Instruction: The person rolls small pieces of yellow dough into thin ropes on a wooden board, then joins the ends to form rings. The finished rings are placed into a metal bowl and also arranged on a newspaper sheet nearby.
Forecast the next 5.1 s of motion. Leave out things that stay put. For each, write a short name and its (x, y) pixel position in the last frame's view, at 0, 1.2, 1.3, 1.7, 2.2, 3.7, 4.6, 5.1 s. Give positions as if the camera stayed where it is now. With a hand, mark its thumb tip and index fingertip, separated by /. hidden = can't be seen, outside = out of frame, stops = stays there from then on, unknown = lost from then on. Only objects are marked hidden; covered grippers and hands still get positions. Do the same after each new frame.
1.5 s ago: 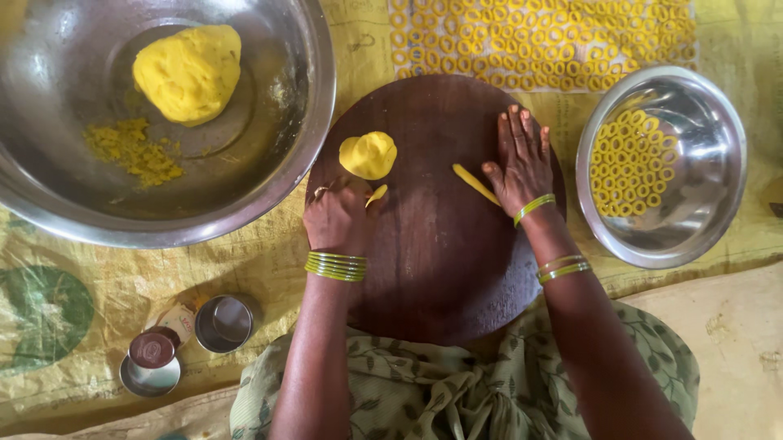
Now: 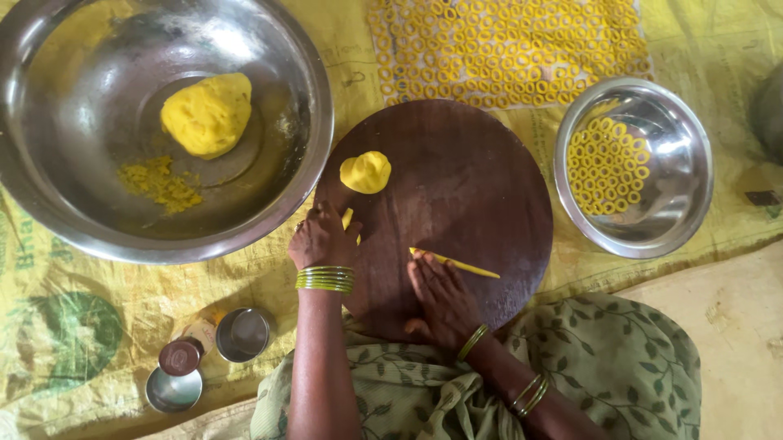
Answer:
thin yellow dough rope: (454, 263) (458, 223) (452, 244) (450, 249) (442, 275) (436, 290) (437, 249) (437, 279)
left hand: (360, 225)/(327, 213) (361, 216)/(333, 197) (361, 213)/(331, 196) stops
right hand: (398, 324)/(412, 260) (412, 220)/(429, 165) (405, 274)/(415, 220) (401, 283)/(406, 220) (405, 352)/(394, 287) (400, 370)/(382, 305) (390, 283)/(377, 228) (399, 353)/(378, 293)

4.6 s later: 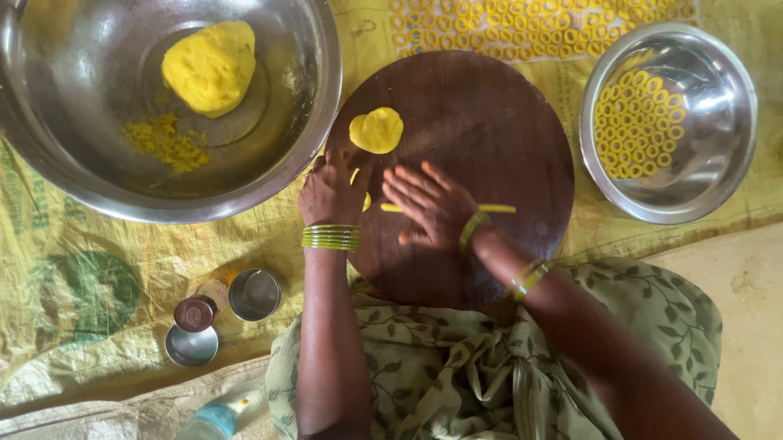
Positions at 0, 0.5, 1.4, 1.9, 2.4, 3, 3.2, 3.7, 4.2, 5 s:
thin yellow dough rope: (448, 208) (448, 239) (453, 216) (450, 231) (450, 247) (451, 221) (455, 252) (455, 236) (433, 211) (443, 199)
right hand: (399, 243)/(386, 187) (409, 312)/(388, 253) (405, 251)/(394, 198) (400, 287)/(382, 244) (410, 320)/(390, 274) (418, 283)/(408, 231) (429, 314)/(416, 260) (432, 293)/(422, 236) (434, 214)/(437, 155) (444, 201)/(444, 142)

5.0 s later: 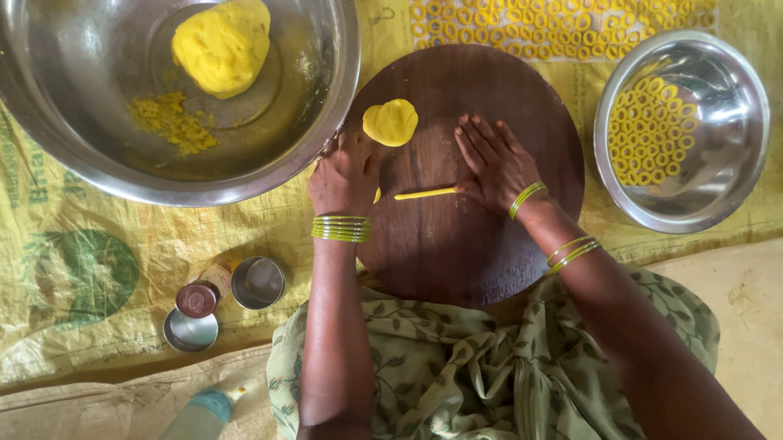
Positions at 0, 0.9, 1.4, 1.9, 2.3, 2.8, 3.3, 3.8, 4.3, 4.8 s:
thin yellow dough rope: (453, 191) (465, 189) (463, 216) (466, 244) (471, 198) (471, 227) (472, 209) (479, 193) (480, 199) (494, 182)
left hand: (379, 155)/(358, 135) (378, 154)/(357, 131) (383, 150)/(361, 121) (383, 147)/(364, 118) (382, 148)/(361, 123) (385, 149)/(366, 127) (387, 148)/(370, 128) (386, 150)/(368, 126) (386, 149)/(369, 131) (386, 153)/(369, 133)
right hand: (454, 193)/(458, 132) (475, 197)/(478, 134) (478, 221)/(486, 159) (482, 286)/(502, 225) (492, 157)/(521, 104) (485, 232)/(509, 184) (486, 198)/(511, 152) (508, 157)/(537, 116) (516, 207)/(547, 164) (521, 135)/(558, 88)

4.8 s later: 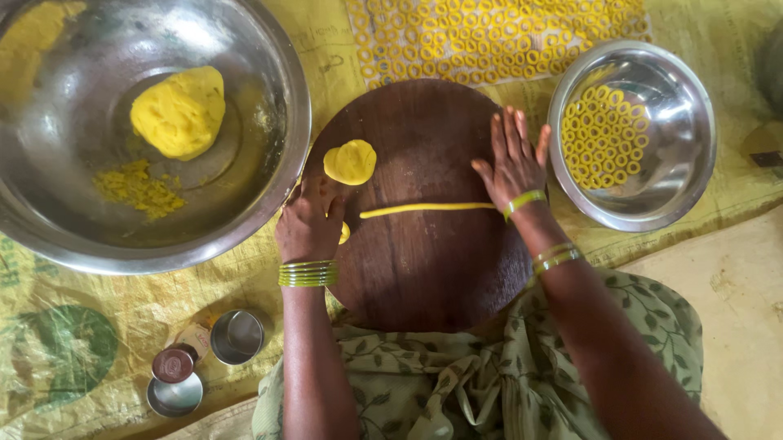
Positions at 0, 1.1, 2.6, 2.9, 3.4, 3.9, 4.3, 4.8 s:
thin yellow dough rope: (455, 207) (454, 203) (453, 238) (458, 247) (470, 252) (478, 269) (441, 241) (447, 242)
yellow dough strand: hidden hidden hidden hidden hidden hidden (392, 217) (356, 191)
left hand: (342, 198)/(323, 182) (347, 199)/(325, 176) (471, 266)/(475, 255) (467, 249)/(464, 244) (447, 211)/(440, 222) (383, 211)/(383, 208) (385, 212)/(375, 194) (401, 211)/(399, 203)
right hand: (472, 160)/(498, 113) (458, 181)/(482, 140) (495, 266)/(495, 257) (492, 262)/(494, 250) (485, 253)/(484, 251) (507, 249)/(496, 234) (527, 250)/(532, 236) (476, 255)/(483, 233)

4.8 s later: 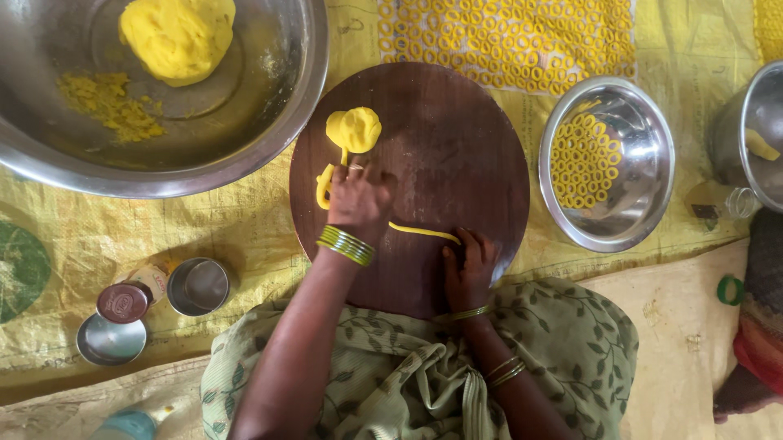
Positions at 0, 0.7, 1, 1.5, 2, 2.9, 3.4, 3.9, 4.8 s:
thin yellow dough rope: (427, 231) (432, 237) (427, 232) (432, 197) (432, 232) (448, 200) (454, 197) (448, 239) (453, 242)
yellow dough strand: (345, 159) hidden hidden hidden hidden hidden hidden hidden (355, 189)
left hand: (386, 191)/(386, 182) (354, 165)/(349, 158) (364, 165)/(355, 161) (365, 161)/(356, 153) (377, 176)/(368, 163) (383, 182)/(373, 166) (383, 181)/(375, 166) (382, 185)/(374, 169) (440, 236)/(441, 226)
right hand: (448, 251)/(460, 231) (469, 247)/(469, 238) (452, 234)/(469, 205) (451, 156)/(473, 125) (527, 236)/(503, 193) (469, 194)/(496, 165) (477, 172)/(496, 143) (458, 276)/(478, 242) (471, 253)/(464, 252)

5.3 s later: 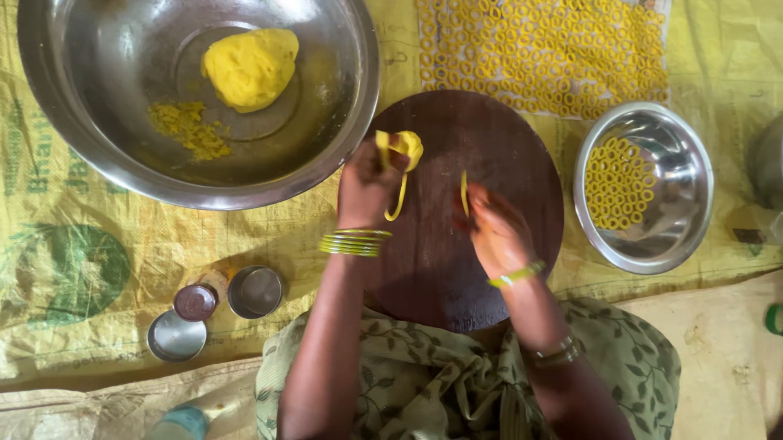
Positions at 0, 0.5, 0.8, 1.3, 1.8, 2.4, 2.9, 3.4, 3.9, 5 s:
thin yellow dough rope: (465, 193) (478, 216) (486, 230) (470, 238) (483, 182) (476, 246) (468, 251) (477, 267) (454, 192) (458, 232)
left hand: (404, 157)/(399, 139) (357, 143)/(366, 133) (476, 203)/(454, 182) (408, 161)/(407, 155) (403, 158)/(407, 151) (401, 155)/(407, 151) (410, 166)/(410, 158) (477, 275)/(476, 261) (392, 144)/(391, 140) (430, 194)/(430, 183)
right hand: (484, 208)/(473, 190) (465, 162)/(451, 147) (554, 229)/(538, 217) (461, 260)/(493, 222) (478, 140)/(500, 100) (491, 255)/(498, 214) (477, 285)/(485, 267) (488, 270)/(482, 268) (471, 199)/(456, 186) (515, 253)/(546, 230)

